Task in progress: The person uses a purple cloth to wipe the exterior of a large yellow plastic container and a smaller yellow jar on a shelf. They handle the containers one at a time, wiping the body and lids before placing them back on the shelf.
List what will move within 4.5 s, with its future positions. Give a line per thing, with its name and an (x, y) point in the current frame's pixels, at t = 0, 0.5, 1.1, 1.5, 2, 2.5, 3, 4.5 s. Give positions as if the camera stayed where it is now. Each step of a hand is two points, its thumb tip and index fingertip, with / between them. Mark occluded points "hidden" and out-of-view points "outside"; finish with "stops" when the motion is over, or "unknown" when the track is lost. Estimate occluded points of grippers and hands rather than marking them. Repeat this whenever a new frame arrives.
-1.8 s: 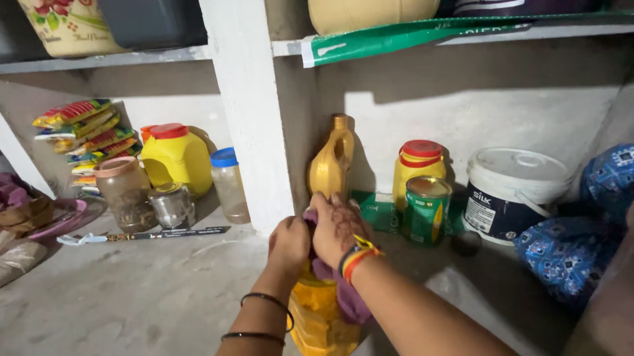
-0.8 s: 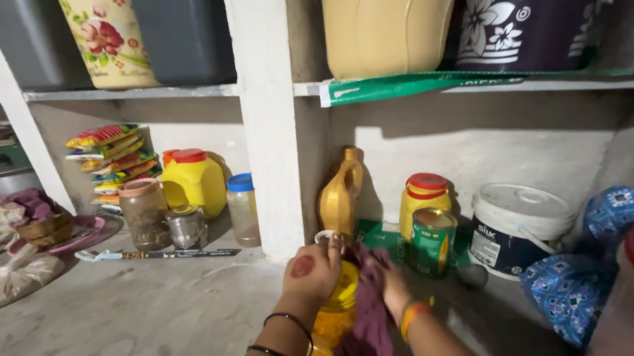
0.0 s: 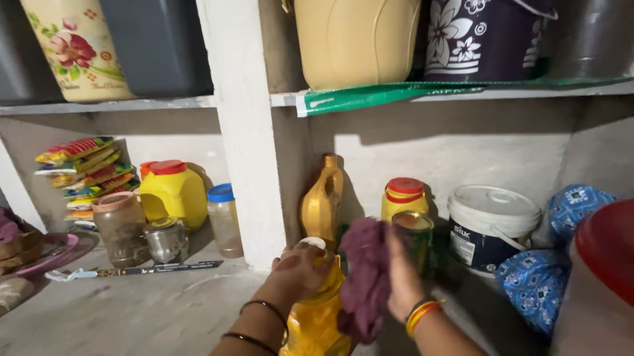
purple cloth: (364, 279) (348, 305) outside (363, 284) (408, 270) (359, 315) (368, 336) hidden
clear yellow jar with yellow lid: (317, 311) (317, 316) (323, 306) (321, 323) (322, 320) (326, 312) (328, 309) (363, 210)
left hand: (336, 269)/(336, 254) (326, 257)/(321, 248) (327, 254)/(323, 254) (349, 265)/(326, 249) (339, 297)/(329, 251) (340, 252)/(326, 250) (355, 265)/(329, 248) (352, 217)/(356, 196)
right hand: (392, 234)/(377, 232) (348, 260)/(353, 260) (360, 311)/(366, 316) (387, 244)/(371, 241) (416, 235)/(406, 232) (365, 275)/(359, 270) (378, 337)/(385, 345) (355, 227)/(366, 210)

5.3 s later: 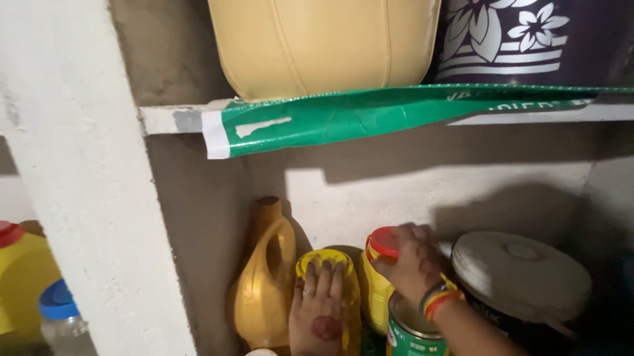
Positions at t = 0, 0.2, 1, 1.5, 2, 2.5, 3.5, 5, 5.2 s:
clear yellow jar with yellow lid: (332, 302) (334, 296) (338, 318) (339, 329) (340, 345) stops
yellow container with red lid: (388, 279) (390, 282) (418, 259) outside outside outside outside outside outside
left hand: (343, 303)/(337, 261) (338, 296)/(336, 261) (324, 334)/(328, 268) outside outside outside outside outside outside
right hand: (378, 263)/(395, 235) (371, 261)/(405, 222) (412, 248)/(455, 224) outside/(432, 346) outside outside outside outside outside

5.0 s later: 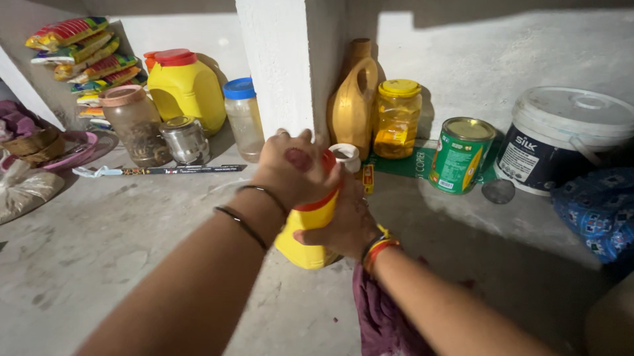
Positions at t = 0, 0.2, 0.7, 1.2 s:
left hand: (340, 169)/(316, 147) (341, 150)/(299, 151) (345, 161)/(293, 160) (327, 182)/(292, 156)
right hand: (298, 234)/(336, 161) (302, 234)/(341, 177) (295, 240)/(330, 166) (298, 239)/(345, 161)

